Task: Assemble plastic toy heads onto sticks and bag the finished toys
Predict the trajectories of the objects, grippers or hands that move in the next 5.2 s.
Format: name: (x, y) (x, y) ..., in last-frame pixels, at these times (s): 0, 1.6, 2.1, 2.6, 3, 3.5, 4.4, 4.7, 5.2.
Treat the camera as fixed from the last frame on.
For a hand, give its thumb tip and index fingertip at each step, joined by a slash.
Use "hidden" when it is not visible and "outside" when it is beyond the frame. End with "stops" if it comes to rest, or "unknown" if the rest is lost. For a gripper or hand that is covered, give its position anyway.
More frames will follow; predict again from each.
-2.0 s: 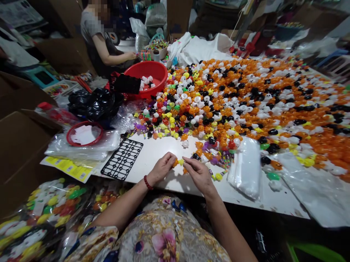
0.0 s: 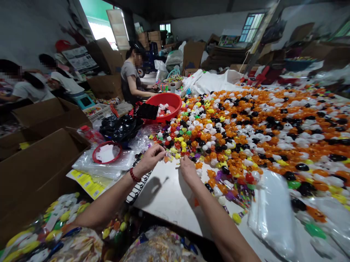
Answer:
yellow smiley head: hidden hidden hidden hidden (198, 183) (207, 184) (215, 201) (215, 209) (207, 214)
yellow-tipped stick: hidden hidden hidden hidden (185, 181) (201, 179) (199, 189) (200, 196) (199, 202)
orange pumpkin head: hidden hidden hidden hidden hidden hidden (189, 188) (191, 196) (193, 200)
left hand: (167, 151)/(163, 155) (218, 251)/(212, 248) (172, 185)/(174, 187) (172, 159)/(175, 158) (183, 177)/(183, 180) (197, 162)/(194, 168) (193, 182)/(191, 187) (194, 186)/(192, 195) (196, 190)/(192, 199)

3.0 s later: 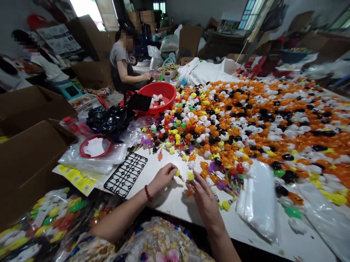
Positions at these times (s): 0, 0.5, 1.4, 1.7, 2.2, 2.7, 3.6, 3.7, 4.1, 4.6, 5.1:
yellow smiley head: (190, 175) (200, 176) (207, 191) (206, 199) (198, 204) (226, 185) (206, 174) (205, 178) (208, 179) hidden hidden
yellow-tipped stick: (178, 173) (194, 171) (192, 181) (192, 188) (191, 193) hidden hidden hidden hidden hidden hidden
orange pumpkin head: hidden hidden (182, 180) (183, 187) (185, 192) hidden hidden hidden hidden hidden hidden
orange pumpkin head: hidden hidden hidden hidden hidden hidden hidden hidden (194, 168) (192, 188) (193, 190)
left hand: (176, 169)/(176, 172) (190, 155)/(188, 161) (185, 174)/(184, 179) (187, 178)/(185, 186) (188, 182)/(184, 190) (184, 156)/(187, 156) (196, 158)/(194, 158) (196, 158)/(195, 159) (196, 167)/(198, 166) (196, 184)/(195, 184) (198, 182)/(194, 190)
right hand: (195, 182)/(191, 175) (190, 175)/(193, 175) (194, 184)/(193, 179) (194, 190)/(191, 186) (188, 195)/(186, 194) (222, 183)/(221, 170) (204, 177)/(205, 168) (205, 181)/(203, 172) (210, 184)/(209, 174) (205, 192)/(200, 184) (204, 195)/(199, 189)

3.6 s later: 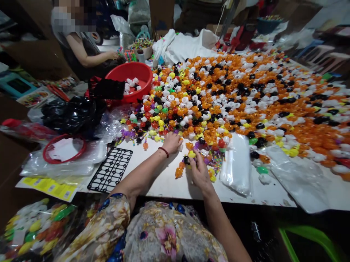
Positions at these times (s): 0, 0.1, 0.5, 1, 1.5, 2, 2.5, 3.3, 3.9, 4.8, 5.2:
orange pumpkin head: hidden hidden (179, 151) (179, 169) (180, 171) (179, 175) hidden hidden hidden hidden hidden
yellow-tipped stick: hidden hidden hidden (187, 169) (188, 170) (183, 176) hidden hidden hidden hidden hidden
white ghost head: hidden hidden hidden (179, 148) (179, 148) (179, 148) (168, 152) (150, 160) (159, 166) hidden hidden
black-tipped stick: hidden hidden hidden hidden hidden hidden hidden (169, 139) (166, 167) hidden hidden
orange-tipped stick: (145, 145) (145, 145) (145, 145) (145, 145) (145, 145) (145, 145) (145, 145) (145, 145) (145, 145) (146, 146) (154, 145)
left hand: (182, 141)/(180, 141) (182, 141)/(180, 142) (181, 150)/(183, 148) (181, 165)/(181, 165) (183, 163)/(181, 171) (185, 165)/(179, 173) (183, 151)/(184, 148) (150, 150)/(151, 158) (157, 155)/(162, 165) (152, 148)/(151, 149) (155, 144)/(156, 143)
right hand: (189, 157)/(190, 149) (190, 160)/(188, 152) (195, 163)/(193, 153) (190, 171)/(185, 165) (189, 173)/(185, 169) (183, 178)/(181, 178) (209, 153)/(208, 146) (167, 141)/(166, 139) (169, 169)/(169, 171) (185, 143)/(184, 141) (171, 145)/(168, 144)

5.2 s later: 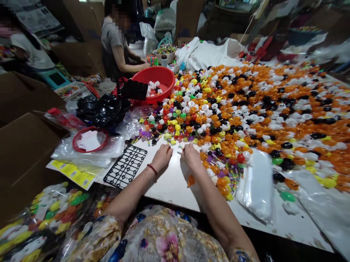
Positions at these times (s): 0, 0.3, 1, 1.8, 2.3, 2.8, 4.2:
orange-tipped stick: (170, 149) (176, 150) (176, 150) (176, 150) (178, 150) hidden hidden
yellow toy head: hidden (178, 127) (181, 164) (184, 178) hidden hidden hidden
yellow-tipped stick: hidden (194, 160) (192, 165) (189, 180) hidden hidden hidden
orange-tipped stick: hidden hidden hidden hidden (203, 157) (201, 161) (194, 172)
left hand: (170, 148)/(171, 147) (175, 132)/(181, 129) (183, 169)/(186, 162) (183, 167)/(182, 175) (177, 152)/(179, 151) (188, 136)/(194, 130) (190, 162)/(186, 168)
right hand: (186, 151)/(183, 151) (191, 159)/(192, 161) (196, 168)/(193, 166) (189, 178)/(188, 180) (203, 163)/(201, 152) (200, 165)/(200, 154) (196, 176)/(191, 169)

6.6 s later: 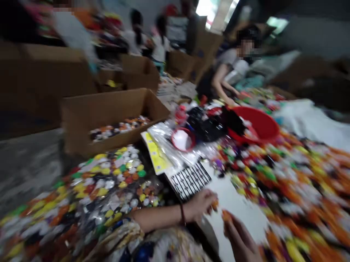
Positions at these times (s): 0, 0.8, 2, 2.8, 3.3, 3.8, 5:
orange pumpkin head: (214, 205) (234, 229) hidden hidden hidden hidden hidden
orange-tipped stick: (226, 216) (240, 238) hidden hidden hidden hidden hidden
yellow toy head: hidden hidden hidden (249, 213) (245, 217) (240, 223) hidden
yellow-tipped stick: hidden hidden hidden (256, 223) (252, 228) (246, 231) hidden
red toy head: hidden hidden hidden (255, 190) (255, 190) (255, 190) (241, 202)
left hand: (221, 196)/(216, 204) (243, 223)/(229, 226) (238, 188)/(240, 185) (259, 208)/(246, 208) (251, 210)/(241, 214) (244, 213)/(239, 222) (246, 193)/(236, 197)
right hand: (227, 222)/(222, 211) (244, 242)/(239, 239) (240, 199)/(234, 193) (260, 228)/(256, 230) (255, 232)/(249, 232) (253, 235)/(246, 235) (253, 216)/(249, 204)

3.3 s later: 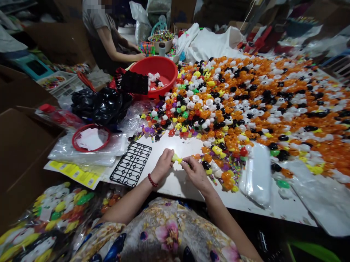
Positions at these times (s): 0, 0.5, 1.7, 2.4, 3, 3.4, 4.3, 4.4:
red toy head: (171, 132) (171, 132) (165, 150) (169, 155) (173, 165) (172, 167) (168, 168) (169, 168)
yellow-tipped stick: hidden hidden (177, 150) (181, 154) (180, 158) (178, 160) (178, 163) (178, 164)
left hand: (175, 149)/(173, 157) (176, 153)/(178, 161) (165, 140)/(165, 148) (172, 147)/(169, 153) (179, 156)/(177, 160) (177, 158)/(175, 162) stops
right hand: (181, 162)/(180, 164) (185, 164)/(183, 166) (177, 153)/(174, 145) (183, 157)/(181, 154) (182, 161)/(178, 155) (178, 161)/(174, 158) (180, 165)/(175, 161) (180, 165)/(176, 163)

